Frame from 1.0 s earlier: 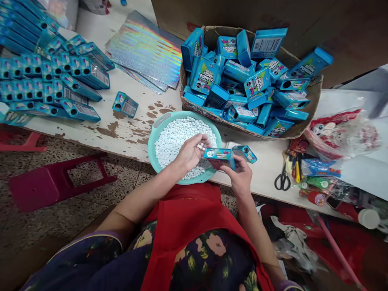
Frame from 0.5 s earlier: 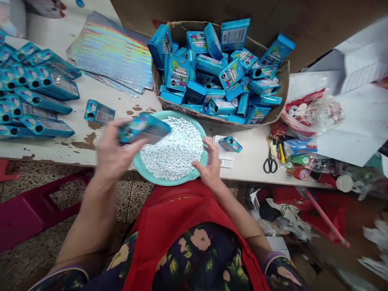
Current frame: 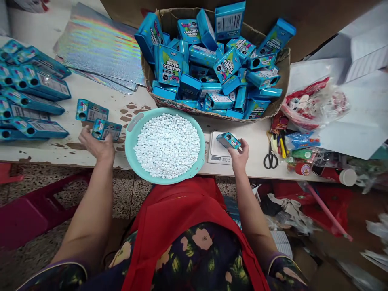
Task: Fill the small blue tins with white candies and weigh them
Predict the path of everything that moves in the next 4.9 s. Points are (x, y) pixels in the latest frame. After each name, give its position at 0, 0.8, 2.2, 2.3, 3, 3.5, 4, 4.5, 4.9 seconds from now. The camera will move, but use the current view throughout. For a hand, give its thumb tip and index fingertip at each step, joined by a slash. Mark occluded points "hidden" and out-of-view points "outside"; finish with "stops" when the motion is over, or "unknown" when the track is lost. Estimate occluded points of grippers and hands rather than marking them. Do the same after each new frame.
small blue candy tin: (229, 141) (201, 152) (205, 146) (231, 139) (228, 140) (228, 140) (228, 140) (230, 139) (201, 154)
small blue candy tin: hidden hidden hidden hidden (225, 99) (259, 152) (252, 155) stops
left hand: (118, 129)/(109, 137) (158, 125)/(159, 136) (169, 129)/(170, 130) (179, 120)/(180, 117) (219, 101)/(224, 96) (239, 134)/(252, 127) (214, 128)/(214, 128) (175, 128)/(171, 138) (174, 120)/(180, 145)
right hand: (229, 147)/(240, 139) (196, 159)/(203, 147) (203, 153)/(211, 141) (226, 145)/(234, 139) (255, 144)/(260, 140) (266, 154)/(258, 141) (249, 156)/(259, 158) (228, 140)/(235, 136) (195, 159)/(201, 148)

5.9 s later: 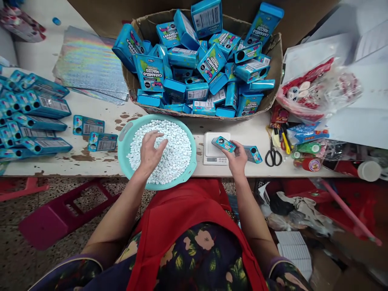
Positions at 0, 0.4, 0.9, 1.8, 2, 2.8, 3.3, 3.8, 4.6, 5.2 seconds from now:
small blue candy tin: (224, 145) (223, 144) (223, 144) (213, 152) (209, 153) (86, 113) (103, 114) (101, 118) stops
small blue candy tin: (252, 154) (252, 154) (252, 154) (252, 154) (252, 154) (252, 154) (251, 151) (197, 153) (166, 162) (164, 161)
left hand: (166, 141)/(164, 137) (170, 136)/(169, 133) (201, 135)/(202, 131) (182, 128)/(201, 134) (181, 129)/(191, 137) (102, 126)/(76, 116) (115, 122)/(112, 120) (166, 137)/(163, 141) (134, 139)/(137, 145) (131, 136)/(139, 143)
right hand: (224, 149)/(231, 141) (250, 157)/(278, 153) (244, 159)/(273, 155) (213, 160)/(220, 150) (207, 159)/(213, 150) (242, 153)/(271, 146) (248, 153)/(261, 151) (194, 155)/(201, 144) (156, 169)/(160, 157) (156, 168)/(160, 156)

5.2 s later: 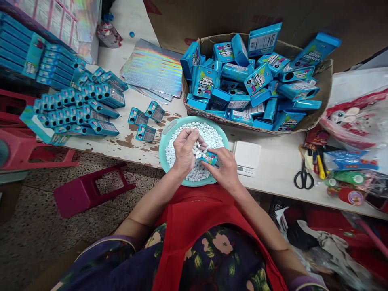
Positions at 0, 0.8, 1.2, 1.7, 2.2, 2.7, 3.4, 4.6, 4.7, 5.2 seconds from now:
small blue candy tin: (208, 158) (208, 160) (221, 161) (221, 158) (204, 158) (202, 156) (204, 159) (206, 158) (206, 157) (215, 157)
left hand: (198, 130)/(197, 137) (200, 134)/(201, 140) (205, 129)/(206, 131) (198, 139)/(195, 145) (188, 132)/(188, 137) (191, 132)/(192, 138) (197, 133)/(198, 140) (194, 134)/(192, 141) (194, 134)/(191, 138) (179, 121)/(184, 136)
right hand: (202, 163)/(206, 152) (202, 163)/(205, 152) (218, 166)/(222, 155) (220, 163)/(225, 152) (198, 162)/(201, 151) (198, 160)/(200, 150) (200, 160)/(202, 150) (202, 162)/(205, 151) (202, 161)/(204, 151) (212, 163)/(216, 152)

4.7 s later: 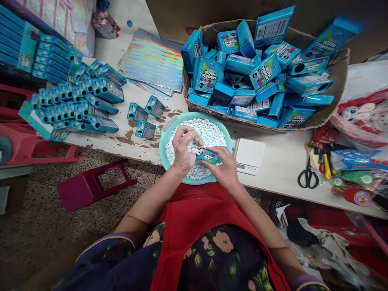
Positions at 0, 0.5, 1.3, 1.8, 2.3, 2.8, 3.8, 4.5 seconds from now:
small blue candy tin: (207, 156) (217, 155) (255, 156) (259, 152) stops
small blue candy tin: (223, 94) (223, 94) (223, 94) (226, 85) (276, 154) (244, 161) (249, 174) (209, 154)
left hand: (195, 131)/(193, 136) (179, 117)/(185, 133) (210, 117)/(211, 112) (229, 96)/(220, 83) (208, 131)/(204, 125) (208, 139)/(204, 141) (194, 129)/(194, 135) (193, 128)/(193, 135)
right hand: (203, 160)/(206, 149) (213, 162)/(218, 150) (256, 161)/(263, 153) (270, 160)/(288, 151) (280, 161)/(293, 154) (243, 166)/(249, 157) (281, 173)/(246, 151) (202, 158)/(207, 149)

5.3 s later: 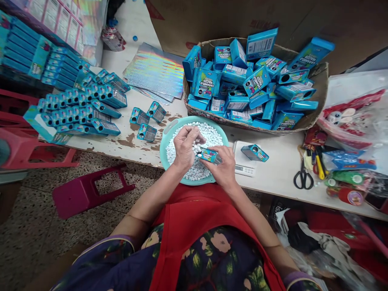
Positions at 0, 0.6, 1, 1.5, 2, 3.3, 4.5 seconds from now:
small blue candy tin: (209, 155) (213, 158) (224, 161) (211, 157) (207, 154) (206, 153) (214, 166)
left hand: (197, 127)/(197, 134) (195, 127)/(198, 132) (213, 145)/(211, 143) (194, 132)/(194, 137) (195, 131)/(192, 135) (199, 122)/(197, 133) (185, 124)/(182, 130)
right hand: (203, 157)/(207, 149) (209, 161)/(215, 152) (220, 165)/(227, 156) (207, 160)/(212, 152) (202, 159)/(207, 150) (202, 155)/(207, 147) (214, 171)/(221, 160)

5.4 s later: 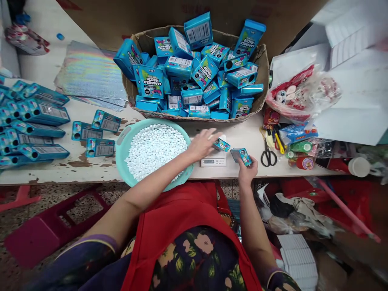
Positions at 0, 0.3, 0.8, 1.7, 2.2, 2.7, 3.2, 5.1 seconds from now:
small blue candy tin: (221, 145) (216, 139) (53, 164) (73, 157) stops
small blue candy tin: (241, 157) (254, 158) (220, 148) (218, 146) (216, 146) (187, 149) (159, 154) (56, 179)
small blue candy tin: (241, 77) (241, 77) (241, 77) (241, 77) (241, 77) (241, 77) (241, 77) (178, 155)
left hand: (210, 146)/(218, 138) (211, 144)/(212, 133) (75, 149)/(61, 147) (169, 155)/(170, 149) (157, 146)/(157, 146) (156, 150)/(159, 150) (151, 156)/(159, 144) unknown
right hand: (238, 157)/(248, 155) (246, 158)/(257, 158) (216, 150)/(223, 144) (239, 162)/(238, 160) (214, 151)/(221, 144) (187, 156)/(192, 146) (164, 161)/(166, 149) (170, 162)/(177, 149)

